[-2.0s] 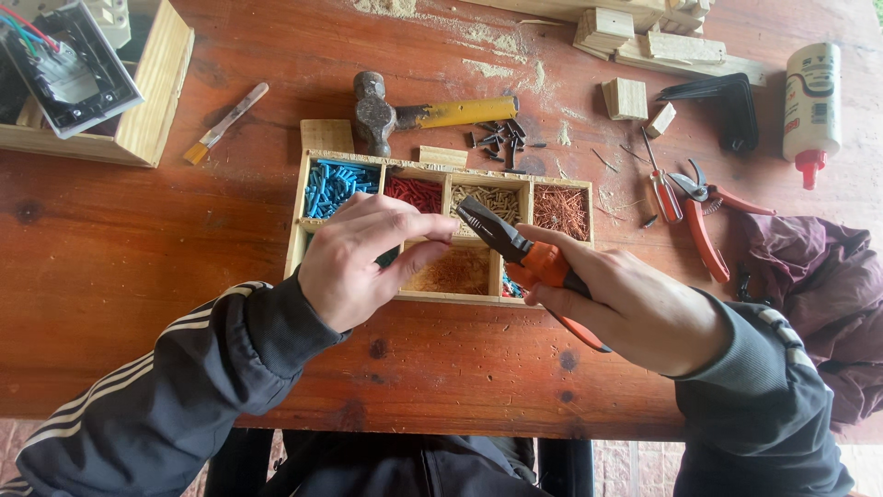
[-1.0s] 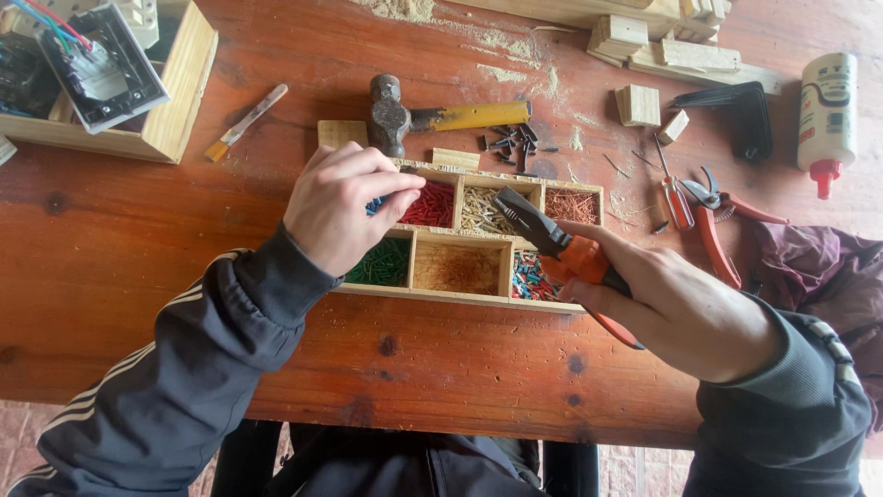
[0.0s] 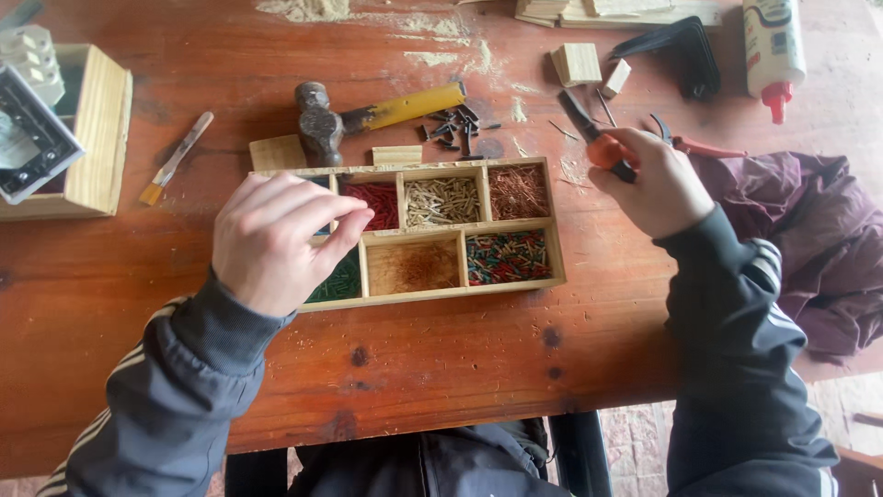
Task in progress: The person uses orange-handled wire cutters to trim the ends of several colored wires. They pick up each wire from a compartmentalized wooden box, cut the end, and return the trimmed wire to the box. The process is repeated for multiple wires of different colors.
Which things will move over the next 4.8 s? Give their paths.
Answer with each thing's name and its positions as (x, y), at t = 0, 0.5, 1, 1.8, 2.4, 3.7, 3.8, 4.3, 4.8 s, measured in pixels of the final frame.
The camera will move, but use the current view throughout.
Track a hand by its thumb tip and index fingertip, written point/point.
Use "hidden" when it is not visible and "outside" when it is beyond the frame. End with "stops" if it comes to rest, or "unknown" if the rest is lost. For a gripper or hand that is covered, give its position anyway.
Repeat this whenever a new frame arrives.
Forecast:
orange-handled cutting pliers: (603, 146) (590, 158) (593, 159) stops
left hand: (369, 206)/(351, 213) (483, 245)/(483, 251) (480, 243)/(481, 253) (472, 261)/(463, 264) (474, 272)/(467, 264) (472, 253)/(460, 262) (479, 248)/(472, 252) (445, 246)/(433, 242) (416, 238)/(435, 224)
right hand: (595, 174)/(593, 152) (579, 185)/(586, 140) (584, 186)/(591, 141) stops

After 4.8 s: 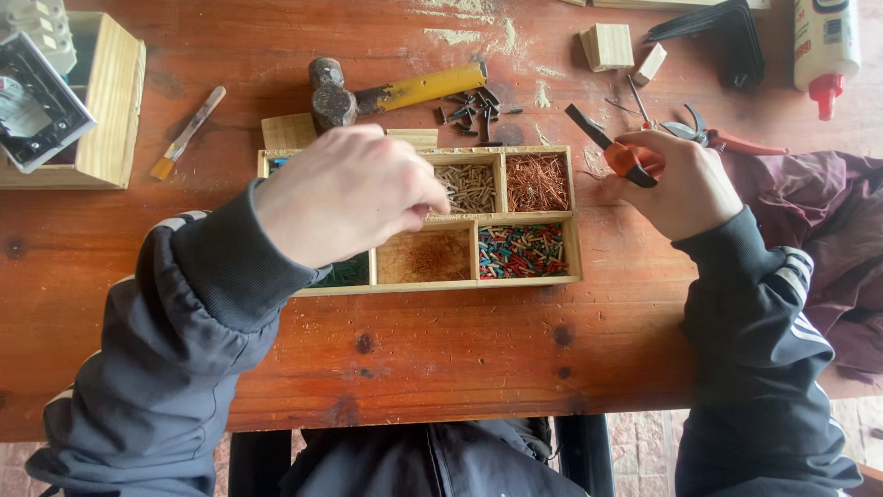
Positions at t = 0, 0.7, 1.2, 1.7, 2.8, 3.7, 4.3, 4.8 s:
orange-handled cutting pliers: (618, 156) (601, 160) (586, 169) (585, 170) (588, 170) (587, 170) (676, 126) (474, 192)
short green wire piece: hidden hidden hidden hidden hidden (509, 247) (470, 200) (420, 133)
left hand: (427, 224)/(447, 210) (497, 231)/(490, 240) (504, 238)/(506, 248) (502, 245)/(505, 252) (524, 237)/(534, 239) (521, 240)/(519, 251) (462, 205)/(464, 198) (408, 146)/(411, 136)
right hand: (607, 184)/(615, 145) (587, 193)/(604, 134) (575, 198)/(584, 143) (575, 200)/(585, 145) (577, 199)/(586, 146) (578, 200)/(587, 147) (643, 182)/(628, 114) (467, 230)/(457, 172)

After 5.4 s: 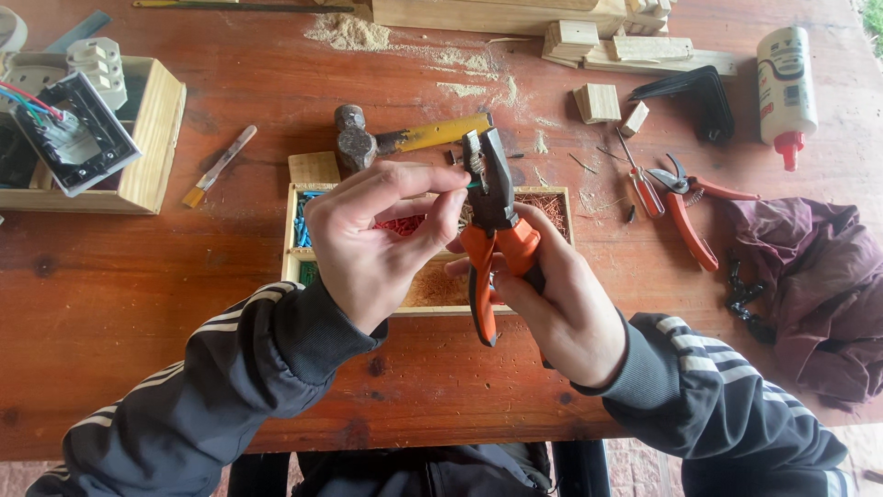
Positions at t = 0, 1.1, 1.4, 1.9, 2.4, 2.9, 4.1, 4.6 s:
orange-handled cutting pliers: (498, 232) (503, 238) (504, 239) (504, 239) (505, 262) (511, 269) (551, 251) (622, 203)
short green wire piece: (470, 184) (474, 189) (476, 192) (444, 177) (314, 180) hidden hidden hidden
left hand: (462, 194)/(462, 180) (462, 194)/(468, 187) (461, 197)/(465, 189) (436, 180)/(433, 176) (300, 173)/(303, 175) (332, 201)/(338, 208) (366, 270)/(362, 269) (391, 254)/(385, 246)
right hand: (495, 274)/(487, 214) (506, 277)/(487, 231) (510, 276)/(486, 239) (506, 273)/(491, 245) (518, 300)/(500, 244) (533, 303)/(508, 234) (562, 284)/(543, 219) (616, 227)/(612, 190)

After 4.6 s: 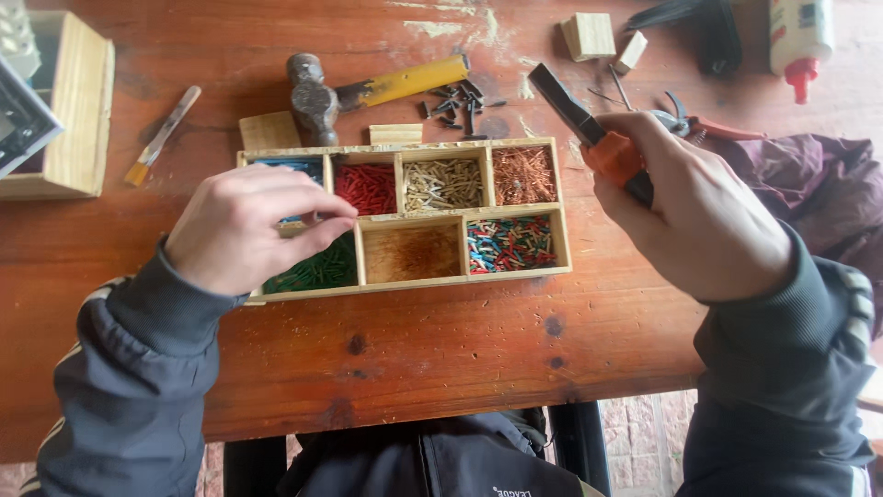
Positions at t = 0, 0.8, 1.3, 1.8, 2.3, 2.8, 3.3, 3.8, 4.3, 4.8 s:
orange-handled cutting pliers: (610, 152) (593, 182) (591, 186) (590, 184) (590, 184) (632, 158) (608, 178) (443, 196) (471, 188) (597, 113)
left hand: (353, 226)/(347, 217) (453, 273)/(428, 271) (464, 245)/(444, 247) (505, 238)/(501, 241) (498, 224)/(499, 232) (433, 208)/(427, 216) (316, 144)/(316, 142) (323, 163)/(309, 166) (329, 153)/(322, 166) (311, 139)/(301, 130)
right hand: (603, 180)/(598, 138) (587, 209)/(605, 169) (578, 212)/(602, 170) (574, 218)/(598, 166) (574, 217)/(597, 162) (616, 201)/(629, 149) (590, 207)/(565, 196) (444, 228)/(425, 216) (475, 219)/(480, 219) (591, 148)/(568, 123)

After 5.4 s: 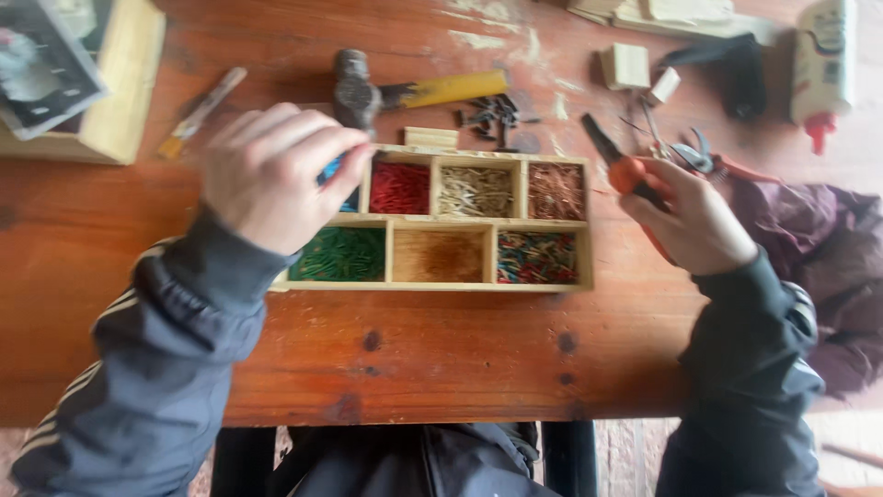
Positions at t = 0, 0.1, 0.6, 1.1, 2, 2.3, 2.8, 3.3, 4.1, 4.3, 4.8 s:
orange-handled cutting pliers: (625, 171) (619, 175) (604, 183) stops
left hand: (370, 145)/(359, 143) (382, 144)/(369, 154) (461, 232)/(454, 238) (558, 253)/(551, 253) (565, 245)/(560, 259) (562, 244)/(563, 251) (578, 255)/(600, 254) (540, 221)/(554, 224) (529, 199)/(591, 226) (525, 195)/(581, 220) (476, 160)/(480, 177)
right hand: (623, 201)/(623, 168) (613, 207)/(621, 169) (591, 214)/(615, 177) stops

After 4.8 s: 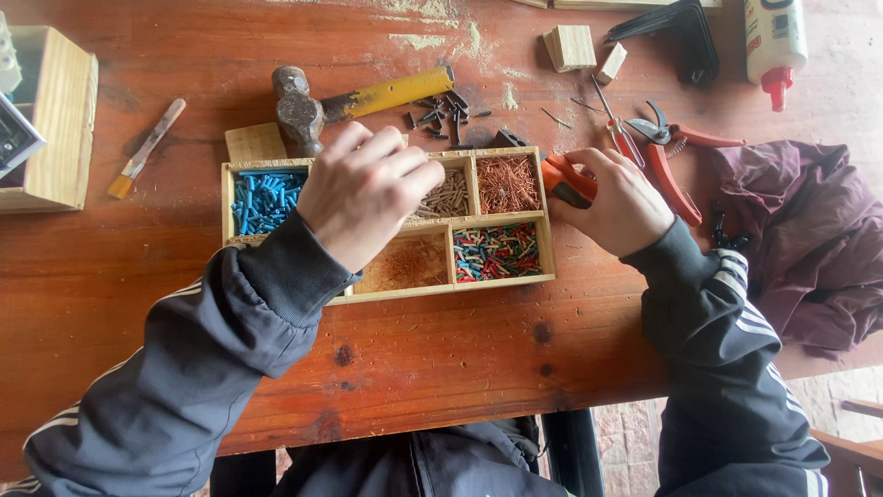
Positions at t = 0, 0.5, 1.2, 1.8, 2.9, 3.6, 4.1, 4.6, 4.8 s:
short white wire piece: hidden hidden hidden (507, 250) (511, 250) (377, 170) (431, 176) (431, 168) (426, 174)
left hand: (417, 162)/(422, 179) (463, 230)/(449, 216) (486, 231)/(489, 239) (505, 237)/(505, 233) (503, 240)/(516, 248) (375, 170)/(368, 169) (419, 173)/(422, 173) (418, 167)/(428, 166) (415, 165)/(427, 165)

